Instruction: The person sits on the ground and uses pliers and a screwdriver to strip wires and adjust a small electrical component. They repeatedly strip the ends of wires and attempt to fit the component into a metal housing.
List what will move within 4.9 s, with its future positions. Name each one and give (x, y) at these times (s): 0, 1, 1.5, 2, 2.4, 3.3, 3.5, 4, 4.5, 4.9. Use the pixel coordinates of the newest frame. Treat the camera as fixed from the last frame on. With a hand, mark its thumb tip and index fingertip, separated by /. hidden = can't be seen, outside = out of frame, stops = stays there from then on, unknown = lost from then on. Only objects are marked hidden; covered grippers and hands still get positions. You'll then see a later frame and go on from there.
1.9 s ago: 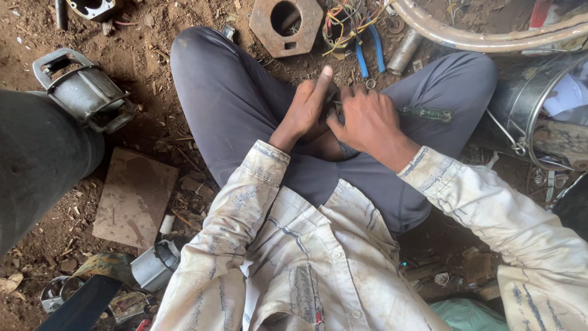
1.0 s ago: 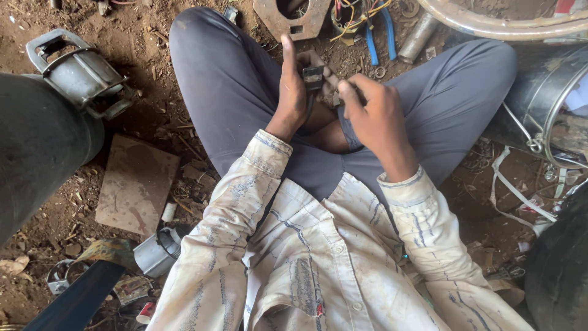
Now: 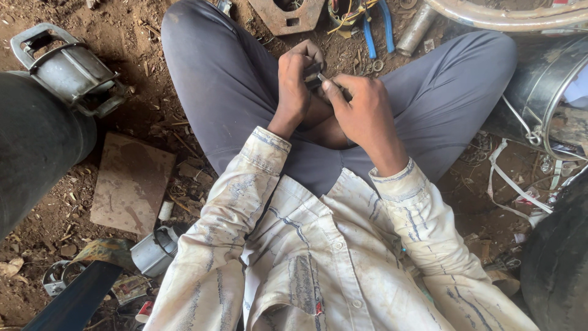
green-handled screwdriver: (331, 85) (326, 89) (337, 93) (330, 92) (337, 93) (337, 98) (337, 94) (358, 90) (342, 104) (328, 102)
small black electrical component: (312, 74) (320, 76) (321, 79) (319, 81) (324, 81) (322, 84) (322, 85) (306, 71) (311, 74) (315, 77)
left hand: (304, 54)/(313, 68) (313, 61)/(321, 71) (313, 62)/(320, 73) (327, 82)/(316, 77) (333, 79)/(322, 77) (337, 80)/(318, 80) (332, 81)/(318, 81) (291, 48)/(307, 58) (302, 52)/(317, 63) (311, 58)/(322, 69)
right hand: (324, 82)/(330, 87) (328, 88)/(329, 87) (329, 88)/(332, 92) (326, 89)/(331, 95) (330, 90)/(334, 103) (328, 88)/(334, 100) (327, 88)/(329, 109) (356, 88)/(344, 105) (336, 99)/(334, 106) (321, 96)/(324, 106)

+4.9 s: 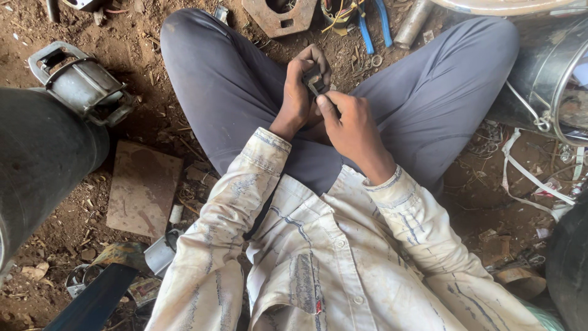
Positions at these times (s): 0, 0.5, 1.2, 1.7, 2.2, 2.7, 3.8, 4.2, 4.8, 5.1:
green-handled screwdriver: (327, 101) (332, 102) (327, 92) (339, 98) (353, 104) (336, 98) (332, 94) (369, 120) (339, 61) (339, 61)
small black electrical component: (313, 78) (317, 80) (315, 78) (316, 83) (309, 78) (313, 81) (314, 83) (299, 67) (288, 80) (285, 75)
left hand: (308, 60)/(320, 69) (315, 65)/(322, 76) (313, 62)/(320, 67) (313, 64)/(320, 69) (306, 54)/(314, 67) (315, 59)/(319, 73) (314, 60)/(320, 73) (286, 42)/(299, 53) (271, 54)/(290, 67) (267, 58)/(288, 56)
right hand: (318, 96)/(323, 106) (322, 100)/(327, 113) (320, 93)/(324, 103) (325, 83)/(328, 102) (319, 89)/(326, 94) (318, 91)/(332, 108) (316, 93)/(323, 117) (360, 58)/(352, 76) (347, 38)/(389, 27) (305, 91)/(298, 46)

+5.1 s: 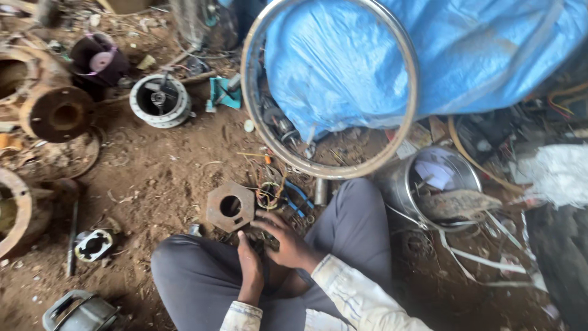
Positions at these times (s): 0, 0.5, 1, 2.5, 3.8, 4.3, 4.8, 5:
small black electrical component: (255, 242) (260, 251) (268, 236) (276, 231) (275, 232) (275, 226) stops
left hand: (239, 235)/(255, 228) (238, 236)/(258, 231) (253, 233)/(266, 231) (279, 235)/(271, 227) (280, 235)/(269, 233) (275, 232)/(260, 223) (275, 232)/(271, 228) (277, 233)/(273, 226)
right hand: (268, 249)/(254, 224) (270, 264)/(253, 241) (266, 250)/(260, 229) (282, 226)/(275, 224) (283, 226)/(274, 220) (285, 224)/(276, 225) (277, 228)/(275, 215) (278, 228)/(277, 216)

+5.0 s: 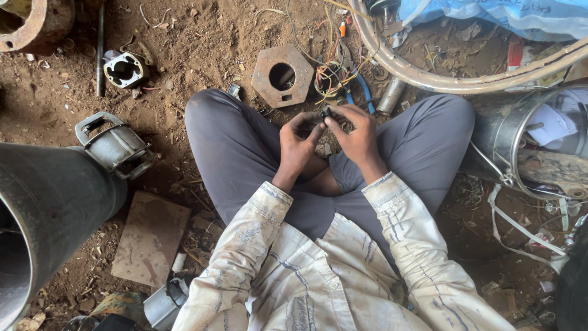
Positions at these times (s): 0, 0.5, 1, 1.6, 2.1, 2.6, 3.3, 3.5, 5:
small black electrical component: (323, 115) (324, 129) (311, 125) (291, 121) hidden hidden hidden hidden hidden
small green circuit board: hidden hidden (328, 116) (340, 118) (338, 112) (332, 113) (329, 110) (327, 111) (315, 122)
left hand: (324, 125)/(321, 116) (319, 114)/(316, 123) (301, 103)/(321, 122) (274, 100)/(288, 105) (348, 124)/(341, 105) (323, 115)/(325, 109) (325, 116)/(324, 108) (323, 115)/(323, 110) (313, 125)/(313, 124)
right hand: (328, 119)/(332, 105) (316, 139)/(321, 130) (334, 119)/(329, 114) (346, 117)/(340, 113) (345, 113)/(341, 105) (335, 115)/(335, 100) (328, 118)/(331, 111) (327, 120)/(330, 111) (316, 127)/(318, 125)

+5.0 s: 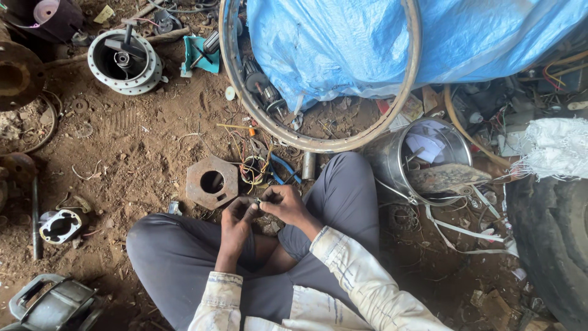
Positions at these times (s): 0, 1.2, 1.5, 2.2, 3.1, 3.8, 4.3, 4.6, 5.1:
small green circuit board: (258, 201) (249, 210) (250, 211) hidden (258, 195) (251, 203) (250, 205) (248, 205) (247, 210)
left hand: (257, 205)/(258, 204) (247, 210)/(248, 207) (242, 213)/(242, 207) (239, 203)/(235, 197) (253, 200)/(248, 194) (248, 207)/(244, 200) (248, 207)/(243, 204) (246, 207)/(241, 203) (244, 209)/(241, 200)
right hand: (261, 205)/(263, 203) (256, 208)/(256, 212) (260, 206)/(259, 210) (262, 213)/(259, 204) (262, 199)/(259, 193) (254, 208)/(256, 203) (253, 210)/(256, 206) (251, 211)/(251, 204) (247, 217)/(249, 211)

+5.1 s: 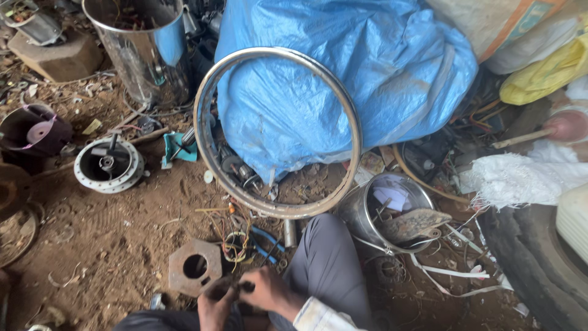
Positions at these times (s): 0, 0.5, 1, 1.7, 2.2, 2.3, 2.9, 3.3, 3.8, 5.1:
small green circuit board: (238, 285) hidden hidden hidden hidden hidden hidden hidden hidden (228, 255)
left hand: (234, 285)/(231, 275) (242, 282)/(241, 278) (238, 288)/(229, 280) (240, 285)/(236, 281) (234, 286)/(232, 280) (236, 284)/(233, 279) (240, 284)/(237, 278) (235, 280)/(232, 276) (236, 278)/(232, 276) (228, 257)/(227, 252)
right hand: (238, 292)/(239, 285) (243, 284)/(244, 281) (246, 281)/(241, 277) (224, 277)/(222, 279) (230, 265)/(225, 273) (234, 263)/(227, 271) (240, 266)/(232, 273) (219, 268)/(214, 278) (184, 307)/(181, 317) (232, 256)/(232, 251)

